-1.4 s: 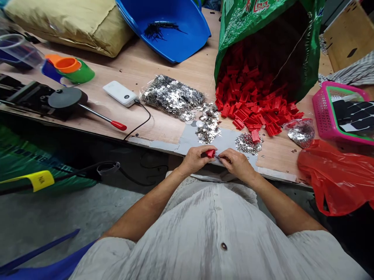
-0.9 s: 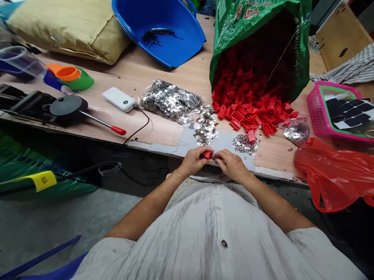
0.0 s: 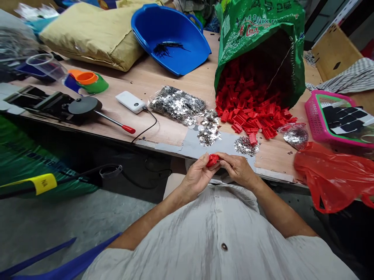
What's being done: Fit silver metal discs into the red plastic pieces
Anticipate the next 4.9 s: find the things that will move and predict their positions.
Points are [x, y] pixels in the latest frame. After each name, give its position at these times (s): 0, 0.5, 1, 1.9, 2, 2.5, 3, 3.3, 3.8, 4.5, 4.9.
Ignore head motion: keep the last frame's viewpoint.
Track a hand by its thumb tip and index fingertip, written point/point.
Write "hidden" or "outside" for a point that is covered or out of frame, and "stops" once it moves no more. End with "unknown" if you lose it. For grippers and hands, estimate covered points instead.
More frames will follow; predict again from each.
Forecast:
small yellow-handled screwdriver: hidden hidden hidden hidden hidden [228, 140] [225, 155] [222, 161] [222, 162] [225, 157] [226, 161]
left hand: [209, 153]/[210, 157] [208, 154]/[209, 159] [211, 168]/[204, 166] [205, 158]/[208, 155] [205, 159]/[207, 153] [207, 162]/[208, 152] [210, 165]/[199, 157] [214, 169]/[207, 155] [214, 170]/[210, 157] [217, 171]/[211, 158] [218, 173]/[215, 162]
right hand: [220, 162]/[212, 155] [220, 158]/[212, 156] [238, 130]/[239, 126] [221, 137]/[218, 134] [220, 137]/[217, 136] [222, 143]/[222, 142] [219, 157]/[220, 157] [216, 161]/[216, 162] [217, 163]/[214, 164] [219, 160]/[217, 161] [215, 164]/[222, 162]

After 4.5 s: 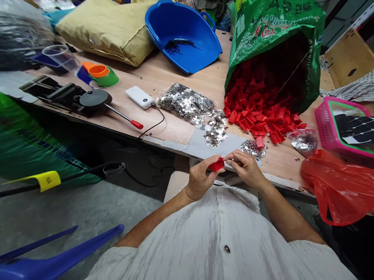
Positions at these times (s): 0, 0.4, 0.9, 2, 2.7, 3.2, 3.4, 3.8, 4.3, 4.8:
red plastic piece: [217, 165] [218, 168] [219, 174] [220, 162] [222, 161] [218, 156] [219, 156] [219, 156] [219, 157] [216, 155]
small yellow-handled screwdriver: [233, 159] [234, 163] [234, 171] [249, 159] [242, 158] [238, 158] [234, 162] [233, 163] [232, 163] [234, 160]
left hand: [223, 173]/[219, 159] [224, 175]/[222, 163] [223, 183]/[223, 170] [222, 164]/[220, 155] [224, 164]/[224, 150] [223, 164]/[223, 153] [223, 163]/[225, 154] [223, 163]/[226, 154] [223, 163]/[226, 156] [223, 159]/[219, 152]
right hand: [227, 162]/[224, 163] [222, 165]/[229, 164] [227, 176]/[228, 169] [240, 159]/[239, 158] [229, 168]/[228, 167] [235, 161]/[228, 153] [230, 163]/[226, 159] [230, 163]/[225, 161] [230, 163]/[225, 163] [231, 163]/[227, 157]

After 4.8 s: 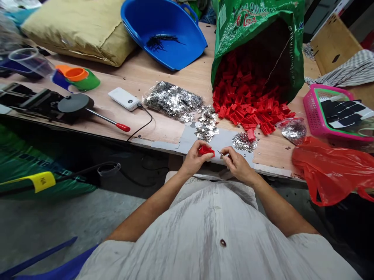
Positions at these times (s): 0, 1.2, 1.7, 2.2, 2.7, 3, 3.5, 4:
red plastic piece: [251, 135] [251, 134] [215, 159] [208, 160] [206, 154] [208, 156] stops
small yellow-handled screwdriver: [226, 155] [257, 137] [249, 139] [239, 142] [227, 145] [225, 154] [224, 157] [234, 154]
left hand: [214, 155]/[210, 148] [209, 166]/[204, 164] [215, 159]/[218, 155] [211, 163]/[208, 157] [211, 159]/[207, 149] [213, 161]/[211, 151] stops
right hand: [223, 158]/[218, 153] [251, 137]/[255, 136] [222, 163]/[221, 162] [218, 133]/[219, 132] [221, 146]/[220, 146] [219, 155]/[216, 155] [217, 158]/[212, 159] [223, 153]/[222, 151]

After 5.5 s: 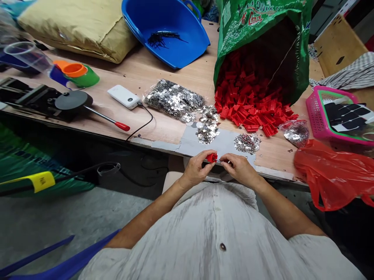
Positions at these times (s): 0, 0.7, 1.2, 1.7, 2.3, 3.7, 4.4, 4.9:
small yellow-handled screwdriver: [226, 162] [226, 157] hidden hidden hidden [232, 157] [230, 161] [229, 162]
left hand: [215, 164]/[218, 154] [209, 155]/[206, 159] [211, 159]/[206, 161] [213, 162]/[210, 152] [214, 162]/[210, 151] [221, 165]/[220, 149] [218, 160]/[215, 144] [218, 162]/[217, 147]
right hand: [223, 163]/[220, 163] [217, 163]/[216, 153] [220, 162]/[217, 152] [236, 146]/[238, 146] [236, 146]/[237, 145] [220, 159]/[223, 159] [224, 163]/[221, 160] [224, 165]/[219, 163]

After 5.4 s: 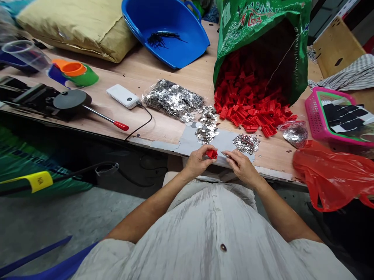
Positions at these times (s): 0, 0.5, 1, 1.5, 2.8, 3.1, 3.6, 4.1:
small yellow-handled screwdriver: [228, 157] [226, 159] hidden hidden hidden [217, 167] [218, 170] [219, 171]
left hand: [216, 161]/[217, 151] [217, 161]/[221, 151] [216, 160]/[220, 153] [212, 152]/[210, 156] [214, 166]/[218, 169] [208, 161]/[213, 163] [209, 162]/[214, 165] [211, 163]/[216, 166]
right hand: [228, 160]/[221, 154] [225, 161]/[219, 158] [222, 161]/[217, 161] [226, 161]/[220, 148] [216, 167]/[215, 169] [231, 157]/[229, 151] [236, 145]/[237, 136] [232, 143]/[229, 135]

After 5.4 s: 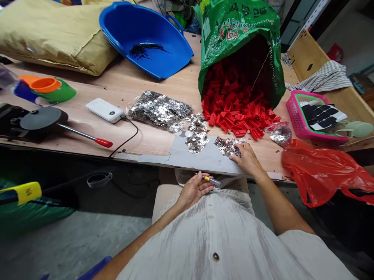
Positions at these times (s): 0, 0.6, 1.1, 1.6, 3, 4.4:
bunch of silver metal discs: [197, 140] [197, 140] [197, 140] [197, 140] [197, 141] [245, 153]
right hand: [231, 156]/[232, 145] [223, 147]/[221, 140] [226, 154]/[228, 151] [224, 144]/[227, 142] [190, 142]/[190, 140] [250, 154]/[247, 149]

